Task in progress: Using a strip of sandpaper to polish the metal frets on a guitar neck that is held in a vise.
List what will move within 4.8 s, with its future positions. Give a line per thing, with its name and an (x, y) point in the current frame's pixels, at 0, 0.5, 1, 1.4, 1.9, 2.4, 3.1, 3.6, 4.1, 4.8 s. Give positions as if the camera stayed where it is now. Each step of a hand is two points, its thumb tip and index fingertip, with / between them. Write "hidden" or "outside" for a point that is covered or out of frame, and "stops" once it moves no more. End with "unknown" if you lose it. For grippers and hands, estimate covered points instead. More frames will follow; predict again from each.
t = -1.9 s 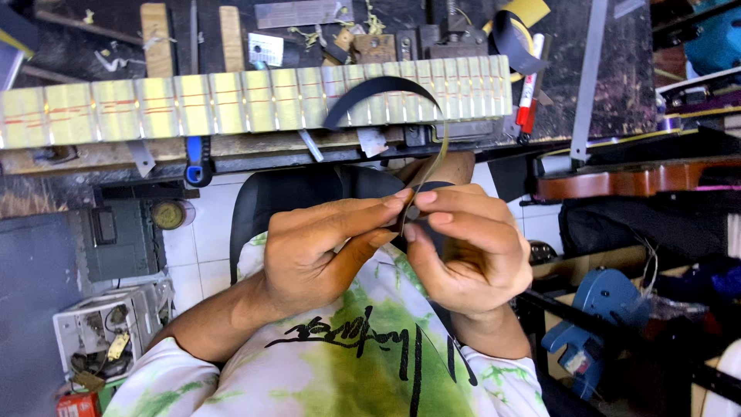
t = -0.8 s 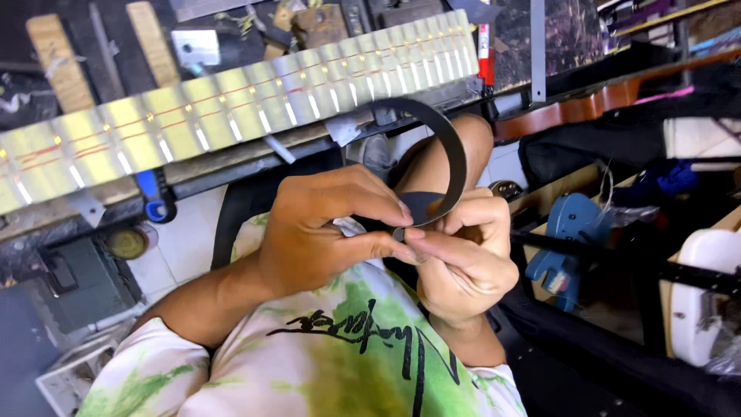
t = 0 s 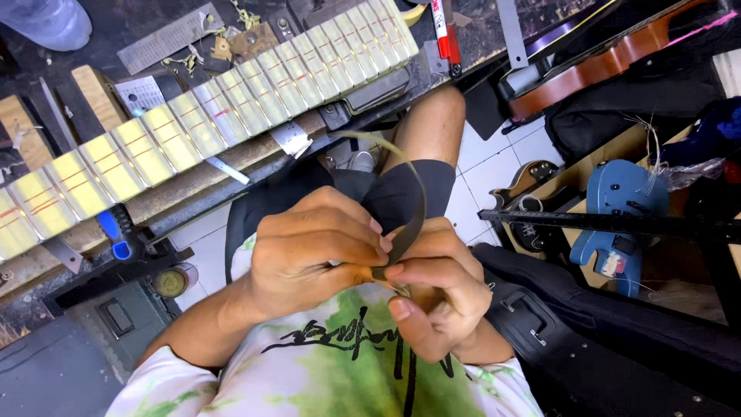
long curled 500-grit sandpaper strip, yellow and dark grey: (418, 197) (444, 126) (496, 131) (532, 219) (592, 189) (549, 158) (526, 110) (511, 66) (502, 50) outside
left hand: (381, 276)/(382, 258) (405, 236)/(400, 216) (420, 237)/(427, 224) (471, 227)/(474, 227) (497, 168)/(476, 162) (454, 111)/(451, 133) (390, 83)/(380, 71) (364, 47)/(344, 32) (366, 51)/(349, 36) (369, 31)/(349, 24)
right hand: (401, 298)/(393, 272) (413, 260)/(411, 229) (415, 267)/(430, 236) (452, 251)/(457, 246) (472, 214)/(474, 185) (456, 168)/(453, 161) (418, 139)/(430, 122) (410, 81)/(424, 69) (412, 63)/(414, 57) outside

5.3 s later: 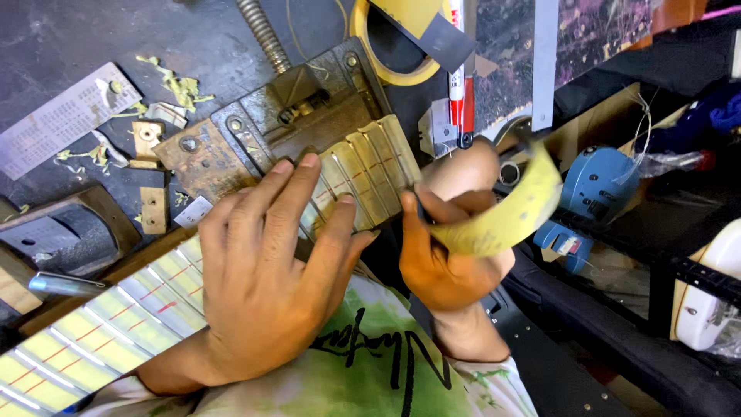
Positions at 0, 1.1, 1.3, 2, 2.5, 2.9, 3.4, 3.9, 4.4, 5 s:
long curled 500-grit sandpaper strip, yellow and dark grey: (515, 214) (502, 195) (509, 202) (458, 112) (506, 213) (503, 206) (433, 80) (464, 134) (482, 190) (490, 196)
right hand: (402, 193)/(422, 201) (402, 190)/(421, 189) (402, 190)/(418, 194) (374, 131)/(397, 134) (408, 204)/(426, 205) (413, 201)/(427, 208) (375, 113)/(383, 128) (376, 141)/(402, 151) (398, 195)/(411, 191) (401, 195)/(416, 193)

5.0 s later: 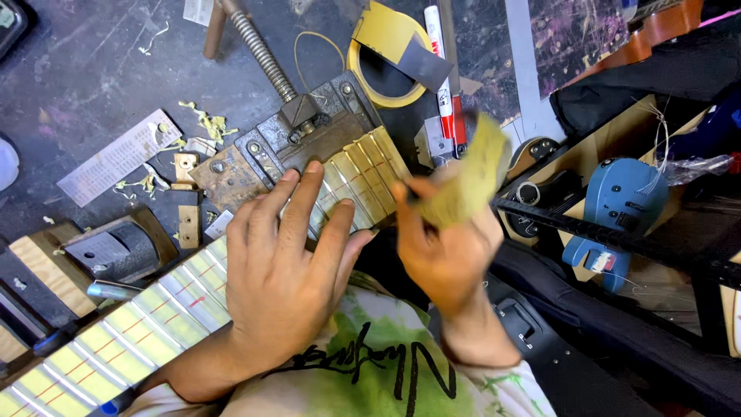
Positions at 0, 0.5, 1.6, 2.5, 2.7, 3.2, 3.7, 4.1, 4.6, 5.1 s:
long curled 500-grit sandpaper strip, yellow and dark grey: (472, 183) (482, 205) (479, 214) (500, 212) (502, 210) (468, 163) (459, 119) (421, 100) (435, 126) (465, 172)
right hand: (393, 190)/(407, 187) (406, 201)/(417, 202) (419, 217)/(425, 220) (405, 203)/(412, 197) (411, 201)/(415, 199) (385, 174)/(395, 177) (373, 147)/(380, 147) (363, 127)/(379, 155) (372, 142)/(387, 171) (380, 171)/(393, 181)

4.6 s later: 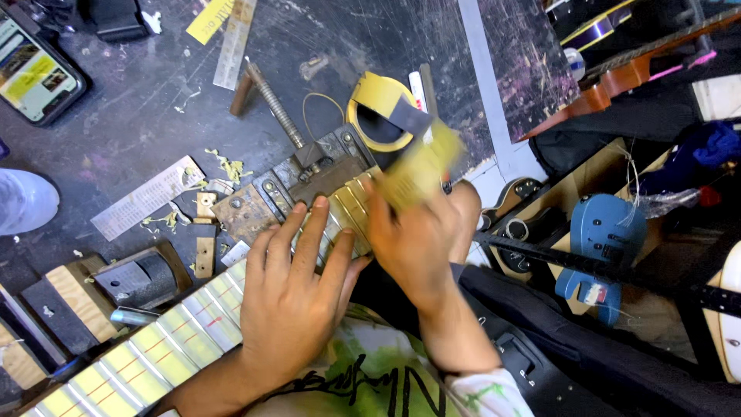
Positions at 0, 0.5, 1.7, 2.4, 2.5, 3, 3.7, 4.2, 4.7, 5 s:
long curled 500-grit sandpaper strip, yellow and dark grey: (421, 166) (448, 203) (476, 228) (421, 142) (421, 146) (408, 125) (453, 211) (445, 198) (440, 183) (425, 172)
right hand: (370, 179)/(382, 204) (377, 203)/(388, 213) (396, 222)/(407, 220) (359, 169)/(370, 179) (360, 164)/(370, 172) (362, 153)/(370, 174) (379, 214)/(397, 220) (371, 205)/(388, 206) (373, 199)/(390, 195) (368, 182)/(374, 191)

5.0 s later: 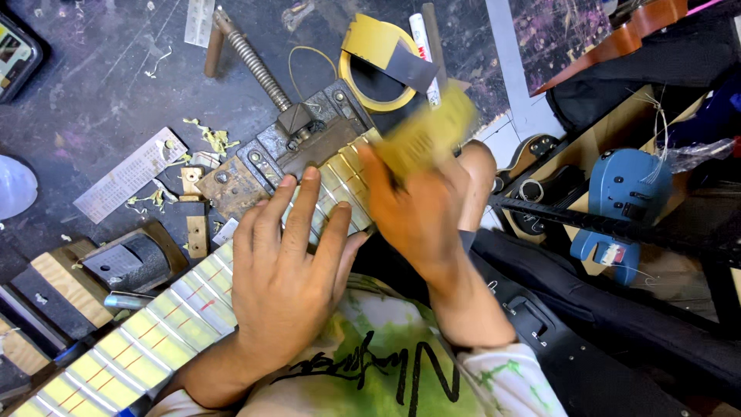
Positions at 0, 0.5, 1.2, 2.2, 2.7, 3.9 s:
long curled 500-grit sandpaper strip, yellow and dark grey: (428, 133) (509, 212) (486, 191) (464, 184) (465, 184) (439, 157)
right hand: (364, 148)/(371, 158) (435, 201)/(442, 207) (406, 195)/(420, 194) (391, 187)/(404, 189) (403, 191)/(410, 194) (385, 178)/(392, 177)

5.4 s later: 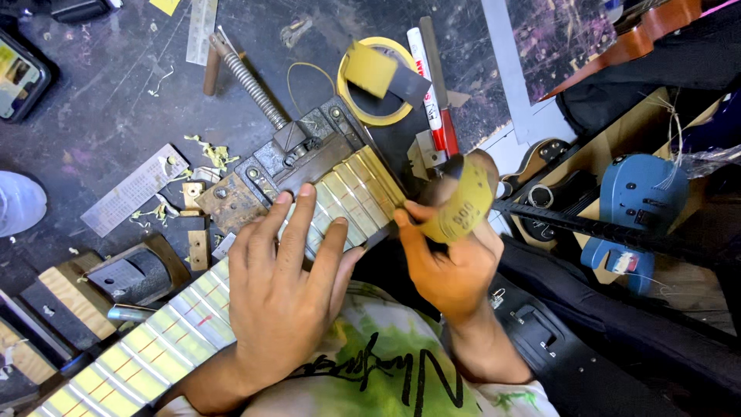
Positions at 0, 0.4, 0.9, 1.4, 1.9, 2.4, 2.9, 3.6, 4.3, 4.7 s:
long curled 500-grit sandpaper strip, yellow and dark grey: (468, 206) (415, 137) (411, 132) (511, 243) (479, 223) (384, 98) (374, 96) (461, 213) (371, 85) (389, 122)
right hand: (403, 211)/(408, 212) (370, 170)/(381, 164) (368, 168)/(380, 168) (424, 241)/(435, 242) (400, 217)/(408, 218) (351, 143)/(356, 147) (357, 142)/(352, 144) (385, 211)/(397, 213) (344, 136)/(358, 143) (357, 154)/(375, 171)

